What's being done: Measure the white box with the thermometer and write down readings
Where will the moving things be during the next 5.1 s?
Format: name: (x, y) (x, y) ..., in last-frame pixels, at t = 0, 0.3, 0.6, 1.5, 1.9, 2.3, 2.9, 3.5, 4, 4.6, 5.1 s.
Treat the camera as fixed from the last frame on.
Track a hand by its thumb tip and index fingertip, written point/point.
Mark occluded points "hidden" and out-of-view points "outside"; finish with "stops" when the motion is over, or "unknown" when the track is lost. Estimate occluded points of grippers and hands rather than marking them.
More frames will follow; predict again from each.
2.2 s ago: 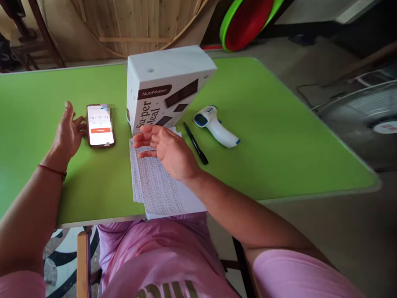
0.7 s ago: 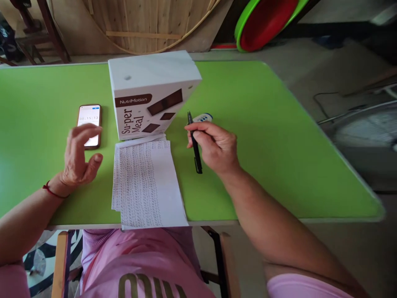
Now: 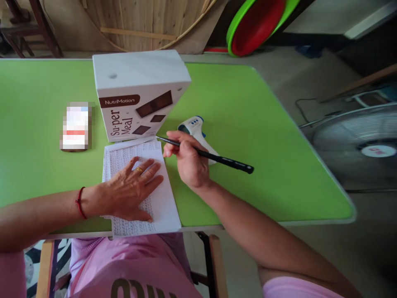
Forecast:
black pen: (206, 155) (190, 149) (183, 147) (180, 150) (180, 150) (180, 149) (180, 149) (180, 148) stops
left hand: (151, 218)/(160, 179) (158, 209)/(157, 175) (154, 205)/(155, 174) stops
right hand: (183, 142)/(167, 139) (157, 148)/(159, 144) (153, 146)/(158, 148) (148, 149)/(154, 154) (149, 149)/(154, 155) (150, 148)/(155, 154) (151, 149)/(156, 154) (152, 149)/(157, 153) stops

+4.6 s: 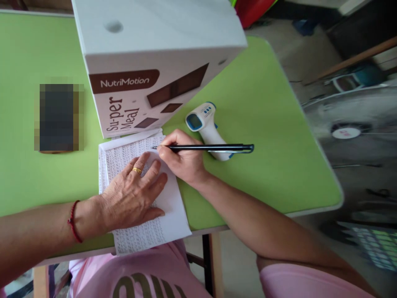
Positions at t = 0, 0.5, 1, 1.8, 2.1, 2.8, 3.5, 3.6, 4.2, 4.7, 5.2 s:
white Super Meal box: (151, 71) (151, 71) (151, 71) (151, 71) (147, 78) (142, 88) (146, 86) (145, 86) (147, 87) (141, 88) (139, 91)
black pen: (203, 148) (202, 148) (220, 151) (155, 173) (139, 176) stops
white and blue infrared thermometer: (208, 130) (208, 130) (208, 130) (208, 130) (208, 130) (208, 164) (176, 160) (176, 160) (173, 160) (189, 157) (196, 154)
stack of handwritten paper sheets: (143, 192) (143, 192) (139, 192) (142, 210) stops
left hand: (162, 211)/(162, 175) (162, 211)/(162, 175) (164, 208)/(160, 178) (139, 140)/(71, 63) unknown
right hand: (160, 145)/(165, 151) (160, 145)/(165, 151) (172, 141)/(173, 141) (167, 149)/(157, 149) (175, 142)/(174, 131) (210, 171)/(180, 151) (174, 166)/(157, 158) (175, 166)/(157, 156) (174, 167)/(154, 155) (177, 169)/(177, 159) (180, 166)/(184, 156)

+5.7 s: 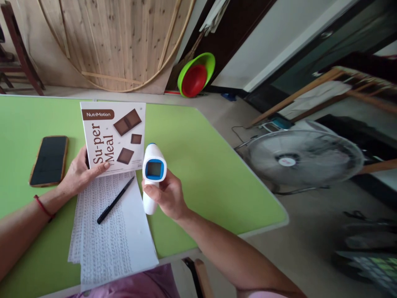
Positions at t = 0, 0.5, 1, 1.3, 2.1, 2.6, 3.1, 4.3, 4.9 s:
white Super Meal box: (114, 138) (114, 139) (115, 138) (114, 138) (115, 138) (109, 133) (113, 127) stops
black pen: (116, 199) (116, 199) (116, 199) (116, 199) (116, 199) (116, 199) (116, 199) (175, 166) (159, 187)
white and blue infrared thermometer: (153, 177) (153, 177) (153, 177) (154, 177) (154, 177) (167, 154) (166, 156) (164, 166) (164, 166)
left hand: (110, 164)/(100, 150) (110, 164)/(100, 150) (111, 164)/(100, 151) (110, 164)/(101, 151) (111, 164)/(101, 151) (100, 160)/(88, 141) (113, 185)/(115, 182) (136, 228)/(134, 214) (130, 221)/(127, 199)
right hand: (141, 188)/(148, 181) (141, 187)/(147, 180) (141, 186)/(148, 181) (142, 186)/(148, 181) (142, 185)/(148, 180) (159, 159)/(165, 155) (161, 165)/(167, 159) (147, 174)/(149, 174) (135, 182)/(140, 187)

